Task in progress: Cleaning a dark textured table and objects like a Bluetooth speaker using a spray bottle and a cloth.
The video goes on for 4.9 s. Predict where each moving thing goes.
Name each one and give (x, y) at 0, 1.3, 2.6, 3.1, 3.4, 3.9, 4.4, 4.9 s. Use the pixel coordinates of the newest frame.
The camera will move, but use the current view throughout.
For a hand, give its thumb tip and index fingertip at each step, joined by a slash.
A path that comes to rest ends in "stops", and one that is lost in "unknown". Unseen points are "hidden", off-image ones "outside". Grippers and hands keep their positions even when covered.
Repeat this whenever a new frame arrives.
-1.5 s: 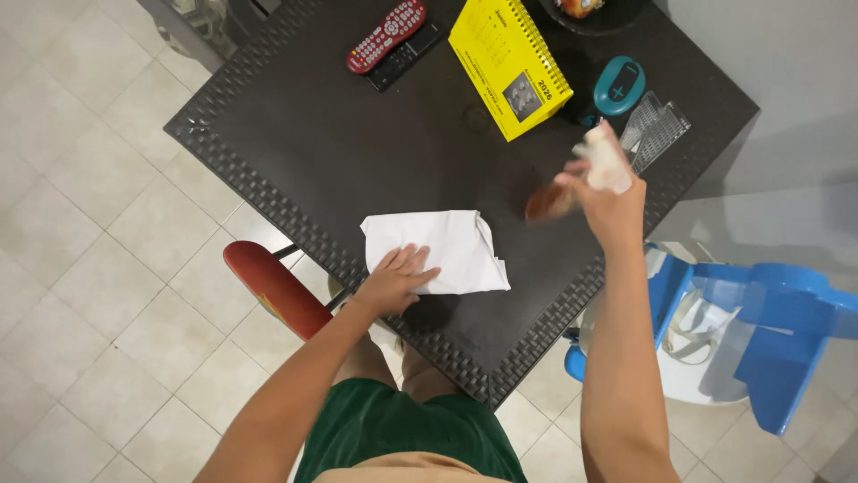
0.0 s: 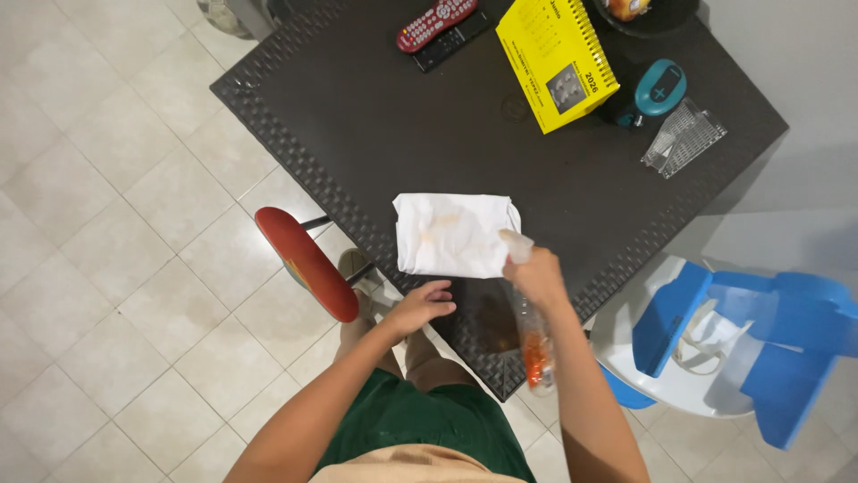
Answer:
white cloth: (456, 235) (469, 235) (458, 237) (426, 192) (425, 186) (396, 153) (366, 135) (394, 219)
clear spray bottle with orange liquid: (530, 319) (632, 155) (619, 169) stops
left hand: (451, 307)/(449, 283) (430, 226)/(421, 211) (463, 230)/(481, 227) (364, 222)/(349, 210) (310, 153)/(278, 146) (292, 139)/(273, 127) (292, 143)/(278, 131) (286, 145)/(276, 134)
right hand: (508, 269)/(510, 265) (619, 144)/(660, 132) (468, 234)/(464, 225) (430, 189)/(453, 154) (400, 219)/(405, 183) (369, 186)/(368, 149) (361, 167)/(341, 137) (391, 242)/(373, 220)

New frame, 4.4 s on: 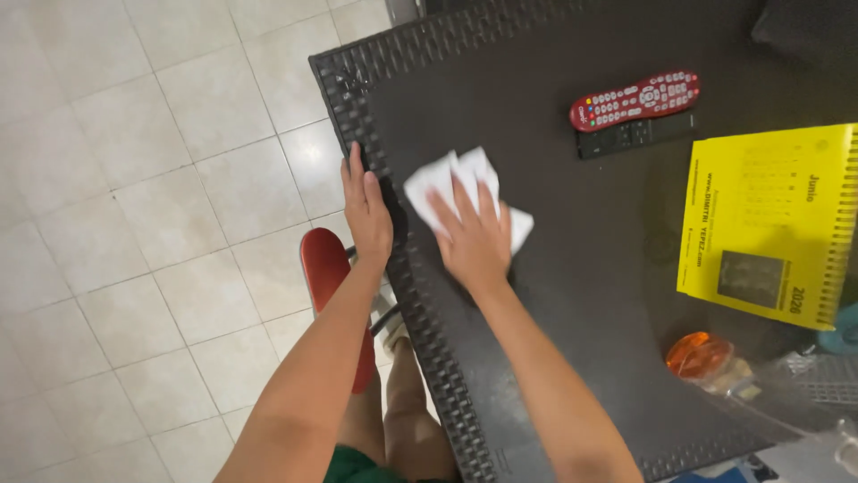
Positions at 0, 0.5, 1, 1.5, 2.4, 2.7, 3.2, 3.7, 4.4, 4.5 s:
white cloth: (465, 204) (455, 314) (439, 273) (435, 179) (443, 282) (449, 216) (444, 295) (481, 280) (493, 303) (497, 316)
left hand: (367, 173)/(355, 146) (360, 175)/(351, 148) (353, 176)/(347, 149) (350, 178)/(345, 150) (354, 174)/(345, 147) (357, 172)/(348, 146) (356, 174)/(348, 147) (354, 161)/(344, 136) (360, 168)/(347, 141) (361, 170)/(348, 142)
right hand: (439, 230)/(431, 190) (437, 331)/(427, 298) (419, 293)/(410, 261) (409, 191)/(404, 151) (425, 293)/(413, 261) (424, 219)/(416, 185) (424, 302)/(407, 274) (471, 289)/(461, 258) (481, 304)/(473, 274) (483, 307)/(475, 278)

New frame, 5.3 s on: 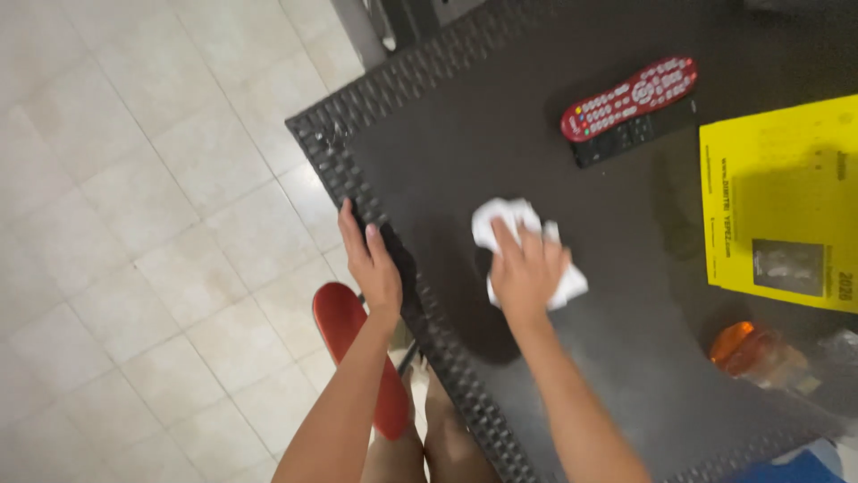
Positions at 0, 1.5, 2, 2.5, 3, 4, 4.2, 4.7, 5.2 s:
white cloth: (524, 252) (558, 349) (541, 398) (553, 376) (576, 291) (556, 450) (570, 362) (525, 419) (547, 330)
left hand: (370, 227)/(348, 202) (481, 315)/(473, 276) (486, 307)/(479, 272) (485, 293)/(483, 265) (484, 287)/(484, 261) (486, 290)/(484, 257) (484, 288)/(480, 257) (481, 291)/(478, 257) (477, 289)/(472, 258)
right hand: (499, 245)/(494, 219) (535, 338)/(532, 320) (524, 393)/(514, 369) (534, 373)/(529, 350) (552, 281)/(553, 257) (536, 439)/(532, 411) (555, 347)/(552, 325) (509, 415)/(504, 387) (527, 324)/(531, 300)

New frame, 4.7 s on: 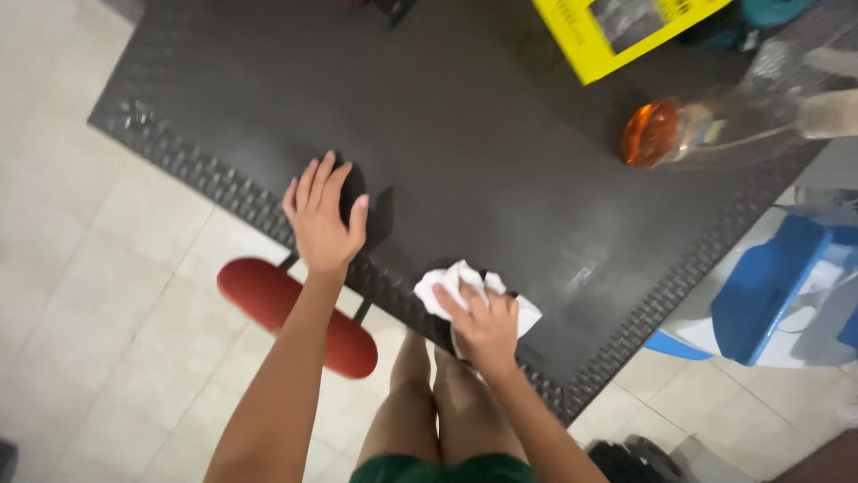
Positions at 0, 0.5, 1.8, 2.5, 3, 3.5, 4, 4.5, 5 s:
white cloth: (473, 302) (457, 208) (447, 212) (486, 206) (521, 230) (585, 374) (510, 325) (456, 270) (586, 357)
left hand: (363, 196)/(346, 165) (362, 198)/(346, 171) (356, 197)/(343, 171) (362, 195)/(350, 168) (376, 182)/(354, 153) (446, 277)/(418, 250) (370, 309)/(352, 279) (371, 298)/(379, 261) (488, 275)/(440, 263)
right hand: (459, 306)/(439, 281) (440, 212)/(426, 185) (431, 221)/(407, 196) (464, 207)/(458, 186) (499, 226)/(485, 203) (568, 378)/(543, 366) (494, 337)/(469, 330) (436, 276)/(411, 271) (571, 359)/(547, 356)

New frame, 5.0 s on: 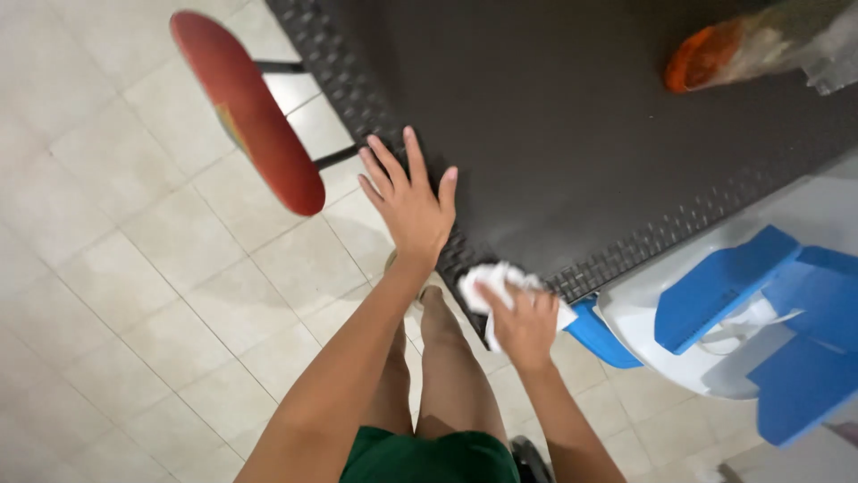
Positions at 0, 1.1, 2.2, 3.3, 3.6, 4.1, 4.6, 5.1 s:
white cloth: (512, 302) (534, 69) (529, 235) (522, 100) (519, 98) (503, 189) (503, 187) (456, 20)
left hand: (452, 169)/(408, 131) (452, 175)/(412, 135) (449, 169)/(403, 126) (431, 158)/(393, 112) (393, 33)/outside (393, 29)/outside stops
right hand: (496, 302)/(474, 287) (509, 68)/(492, 41) (512, 238)/(487, 219) (501, 99)/(483, 64) (497, 97)/(480, 60) (479, 187)/(454, 167) (480, 188)/(462, 170) (433, 10)/outside

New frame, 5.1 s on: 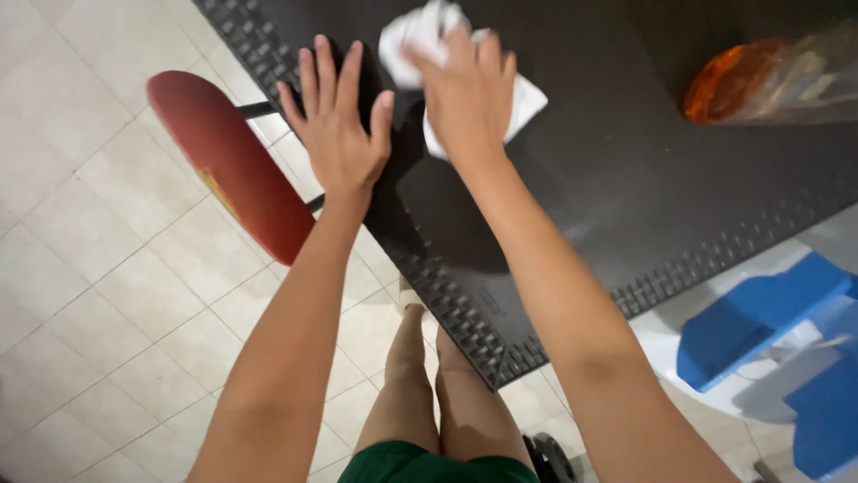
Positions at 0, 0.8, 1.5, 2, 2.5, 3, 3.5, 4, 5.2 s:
white cloth: (457, 78) (509, 110) (517, 78) (695, 208) (701, 202) (741, 189) (526, 254) (626, 151) (463, 358)
left hand: (388, 94)/(353, 47) (391, 92)/(352, 42) (389, 92)/(350, 42) (387, 92)/(350, 48) (484, 150)/(445, 100) (487, 158)/(441, 108) (486, 158)/(443, 106) (480, 157)/(440, 111) (448, 199)/(433, 153)
right hand: (432, 70)/(407, 47) (481, 109)/(459, 89) (491, 75)/(468, 53) (696, 200)/(712, 172) (695, 190)/(715, 174) (730, 177)/(753, 144) (506, 253)/(494, 228) (618, 125)/(646, 92) (427, 358)/(415, 346)

